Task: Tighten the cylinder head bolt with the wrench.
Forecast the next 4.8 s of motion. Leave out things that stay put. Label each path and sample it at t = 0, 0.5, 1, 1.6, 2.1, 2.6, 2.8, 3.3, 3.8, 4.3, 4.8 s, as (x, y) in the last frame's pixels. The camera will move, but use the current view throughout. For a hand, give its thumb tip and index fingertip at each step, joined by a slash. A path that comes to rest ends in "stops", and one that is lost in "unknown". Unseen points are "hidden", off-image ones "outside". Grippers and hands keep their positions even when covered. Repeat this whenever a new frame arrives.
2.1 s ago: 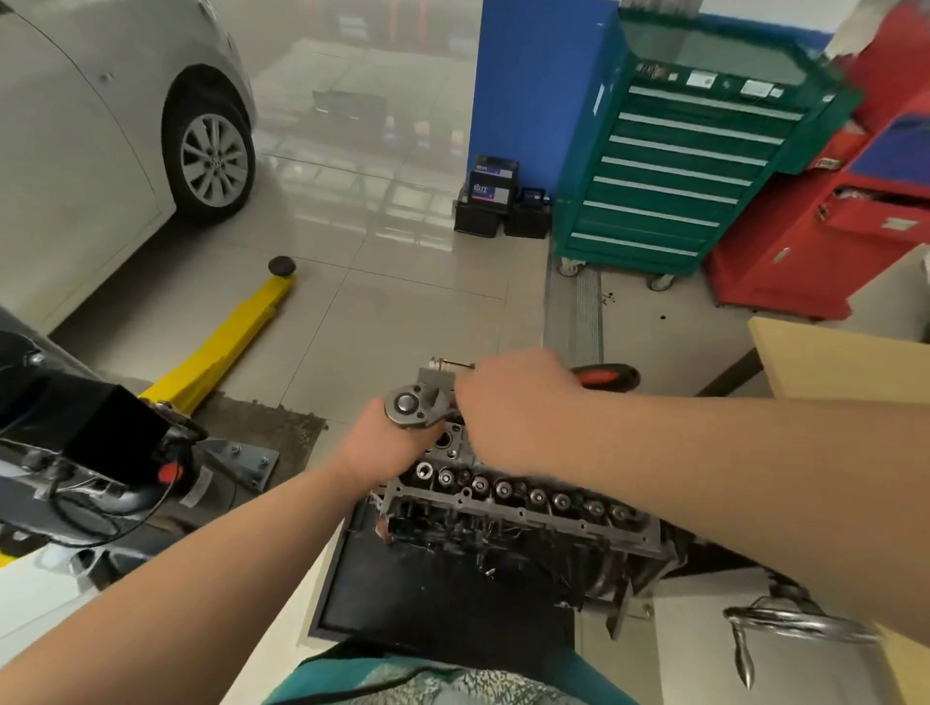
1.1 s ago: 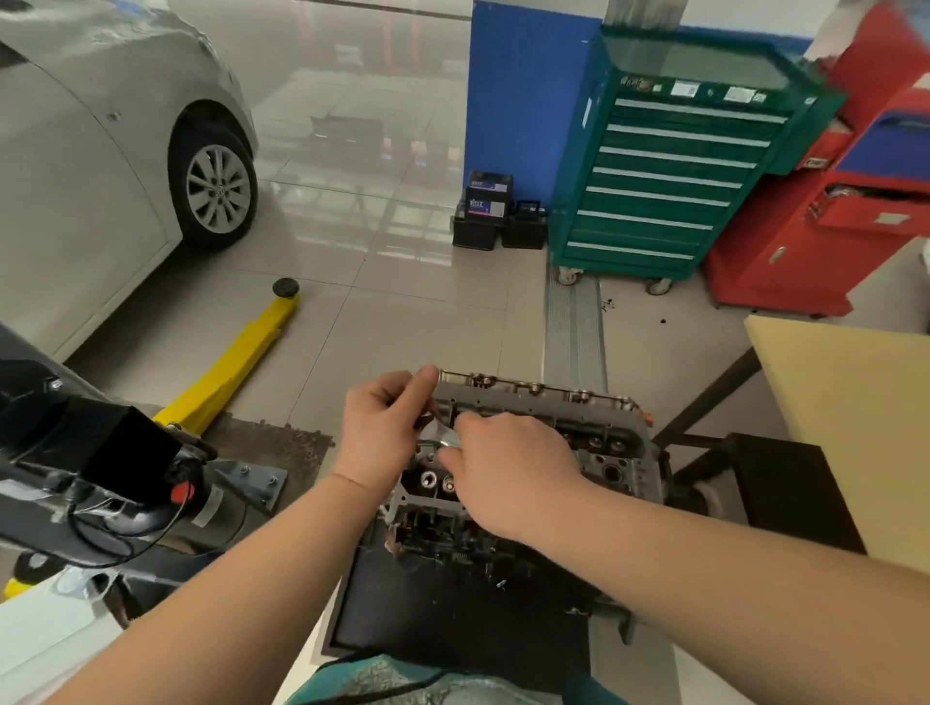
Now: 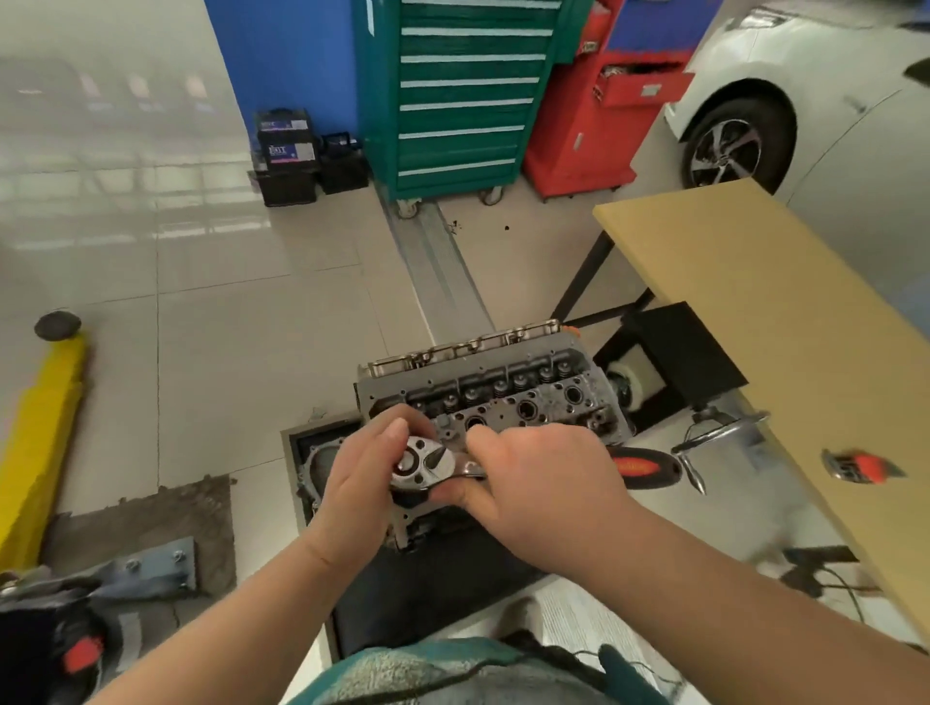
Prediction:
ratchet wrench with black and red handle: (533, 465) (517, 443) (511, 343) (502, 324) (510, 322) (501, 328) (466, 309) (460, 311) (473, 325) (496, 326) (512, 402)
left hand: (412, 428)/(434, 441) (413, 507)/(371, 464) (405, 485)/(371, 452) (403, 481)/(382, 445) (403, 481)/(383, 442) (405, 481)/(375, 446) (404, 480)/(377, 445) (407, 479)/(375, 446) (429, 376)/(431, 361) (424, 292)/(433, 324) (447, 290)/(414, 349)
right hand: (424, 486)/(483, 460) (383, 471)/(396, 452) (399, 374)/(405, 365) (397, 367)/(395, 356) (409, 359)/(412, 350) (393, 369)/(393, 358) (385, 387)/(383, 378) (366, 389)/(356, 377) (408, 411)/(379, 337) (478, 337)/(513, 321) (498, 412)/(523, 414)

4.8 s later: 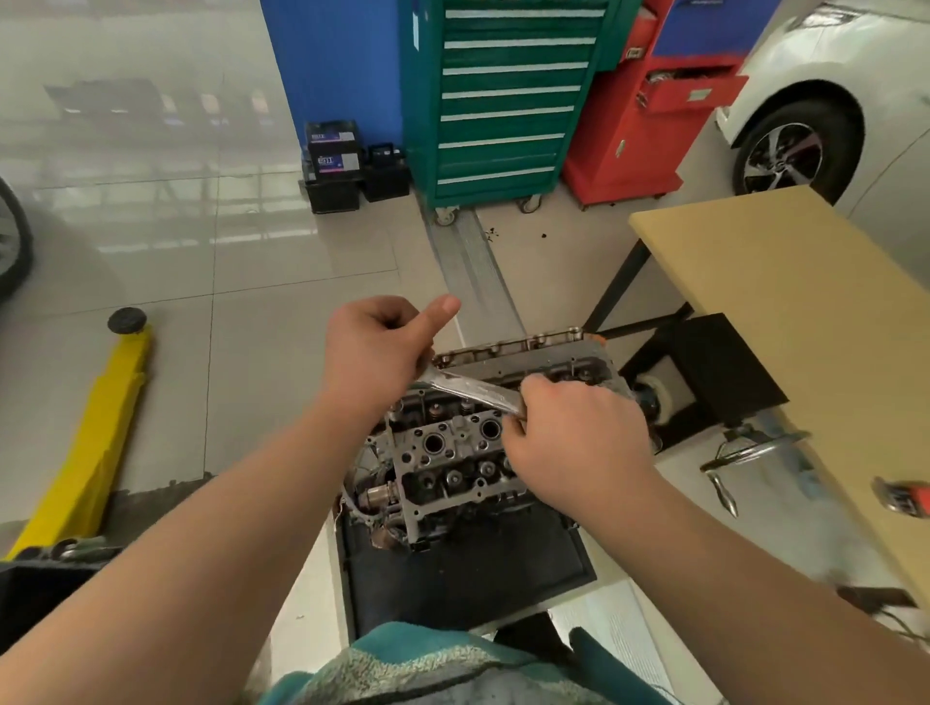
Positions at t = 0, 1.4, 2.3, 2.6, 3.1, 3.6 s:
ratchet wrench with black and red handle: (516, 404) (507, 299) (525, 378) (522, 372) (531, 360) (522, 389)
left hand: (454, 293)/(424, 348) (392, 321)/(421, 330) (362, 295)/(409, 347) (368, 291)/(416, 346) (403, 285)/(433, 337) (392, 296)/(423, 352)
right hand: (502, 414)/(528, 416) (494, 312)/(526, 292) (520, 392)/(560, 385) (521, 384)/(564, 381) (530, 364)/(560, 365) (519, 399)/(561, 406)

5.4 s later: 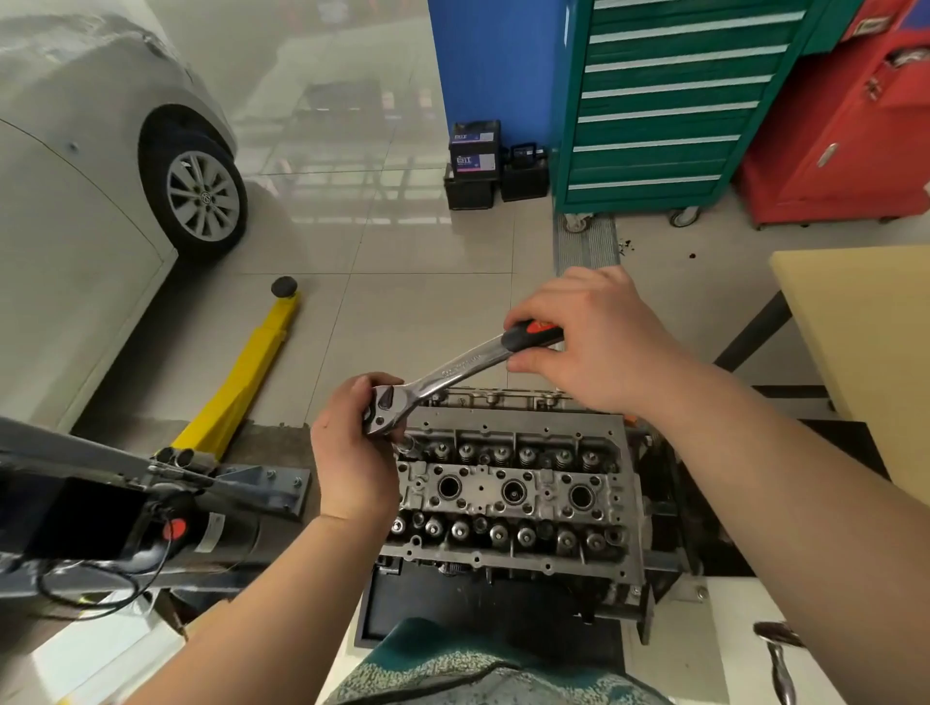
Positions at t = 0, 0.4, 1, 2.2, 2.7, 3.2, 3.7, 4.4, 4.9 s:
ratchet wrench with black and red handle: (494, 349) (508, 355) (513, 407) (522, 430) (527, 431) (514, 466) (476, 520) (380, 569) (410, 563)
left hand: (380, 403)/(399, 389) (397, 406)/(422, 390) (390, 392)/(405, 392) (402, 396)/(419, 400) (355, 374)/(407, 382) (363, 374)/(403, 394) (370, 365)/(401, 409) (371, 366)/(380, 424) (376, 367)/(387, 423)
right hand: (502, 359)/(503, 325) (515, 366)/(518, 339) (532, 442)/(516, 417) (545, 463)/(555, 465) (554, 485)/(584, 480) (532, 525)/(558, 525) (471, 590)/(505, 592) (342, 635)/(368, 656) (375, 635)/(411, 646)

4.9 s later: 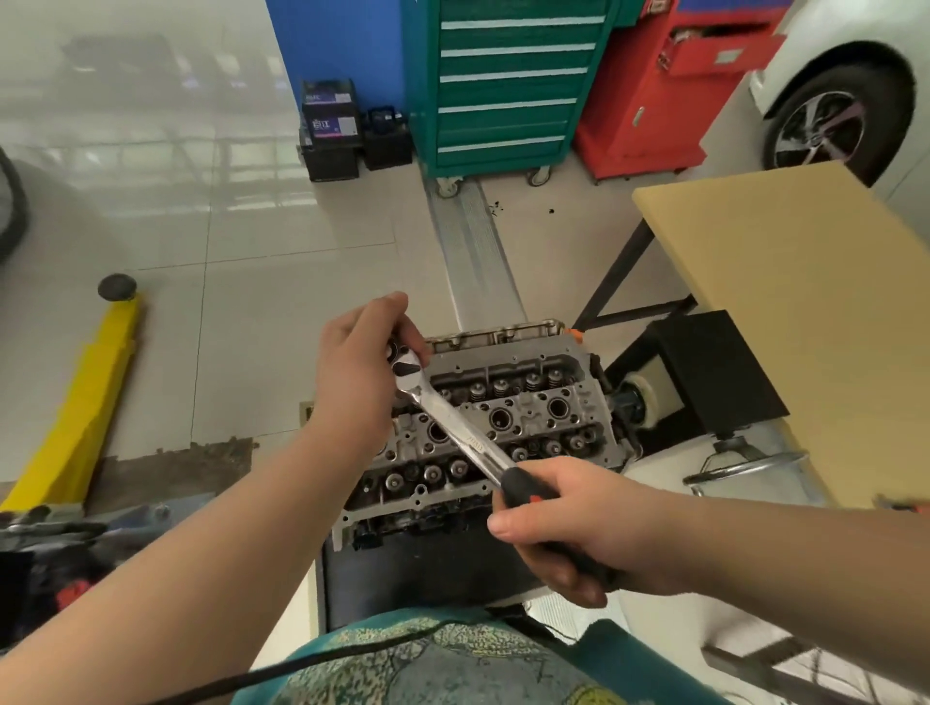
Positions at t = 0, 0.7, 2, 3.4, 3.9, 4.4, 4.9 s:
ratchet wrench with black and red handle: (494, 465) (518, 299) (526, 326) (574, 277) (568, 270) (617, 374) (599, 434)
left hand: (395, 295)/(421, 349) (389, 324)/(428, 319) (362, 298)/(418, 322) (480, 286)/(491, 302) (495, 304)/(512, 316) (524, 255)/(535, 319) (551, 282)/(530, 346)
right hand: (488, 534)/(518, 534) (528, 299)/(554, 316) (541, 353)/(572, 343) (545, 290)/(555, 291) (543, 289)/(546, 286) (584, 393)/(595, 377) (578, 451)/(588, 469)

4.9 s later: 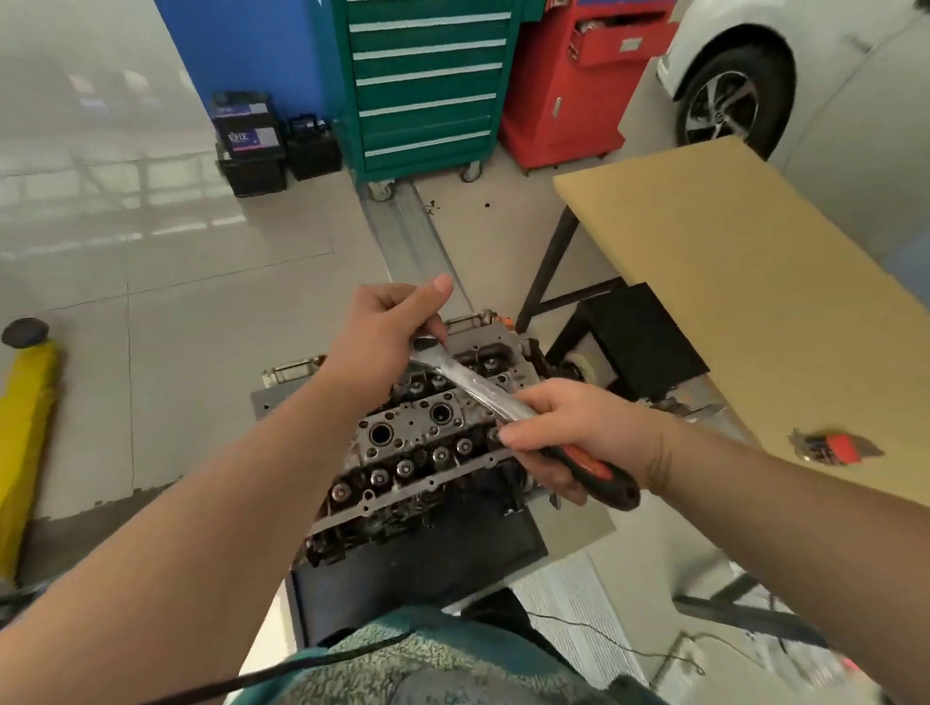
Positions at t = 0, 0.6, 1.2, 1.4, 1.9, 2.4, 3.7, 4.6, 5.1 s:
ratchet wrench with black and red handle: (516, 413) (482, 437) (527, 303) (510, 285) (531, 296) (535, 312) (530, 278) (585, 269) (578, 265)
left hand: (451, 273)/(446, 338) (435, 290)/(434, 341) (399, 286)/(427, 307) (390, 291)/(422, 304) (394, 279)/(433, 307) (406, 258)/(439, 305) (417, 272)/(444, 291) (475, 270)/(497, 294) (464, 273)/(491, 290)
right hand: (498, 432)/(510, 447) (469, 488)/(479, 485) (541, 324)/(522, 299) (527, 299)/(504, 280) (560, 321)/(568, 314) (547, 343)/(573, 335) (540, 293)/(556, 295) (595, 271)/(622, 272) (588, 269)/(615, 270)

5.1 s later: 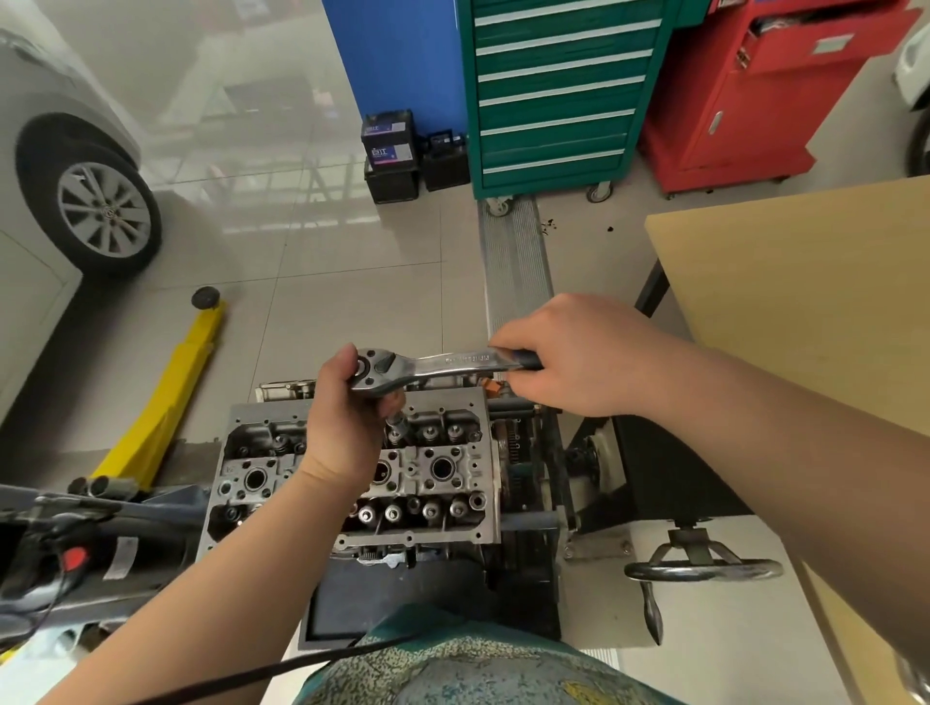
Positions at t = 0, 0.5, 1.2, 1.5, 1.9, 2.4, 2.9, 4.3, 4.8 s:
ratchet wrench with black and red handle: (497, 360) (495, 368) (490, 474) (427, 530) (356, 555) (341, 558) (450, 471) (495, 453) (401, 530)
left hand: (359, 349)/(388, 371) (359, 376)/(403, 386) (378, 344)/(404, 390) (393, 356)/(399, 407) (409, 388)/(386, 418) (396, 386)/(381, 420) (362, 358)/(391, 386) (384, 378)/(396, 367) unknown
right hand: (508, 368)/(532, 378) (503, 371)/(528, 379) (483, 523)/(482, 526) (391, 562)/(407, 578) (303, 572)/(302, 616) (289, 588)/(297, 606) (444, 508)/(460, 526) (483, 484)/(498, 499) (386, 553)/(388, 577)

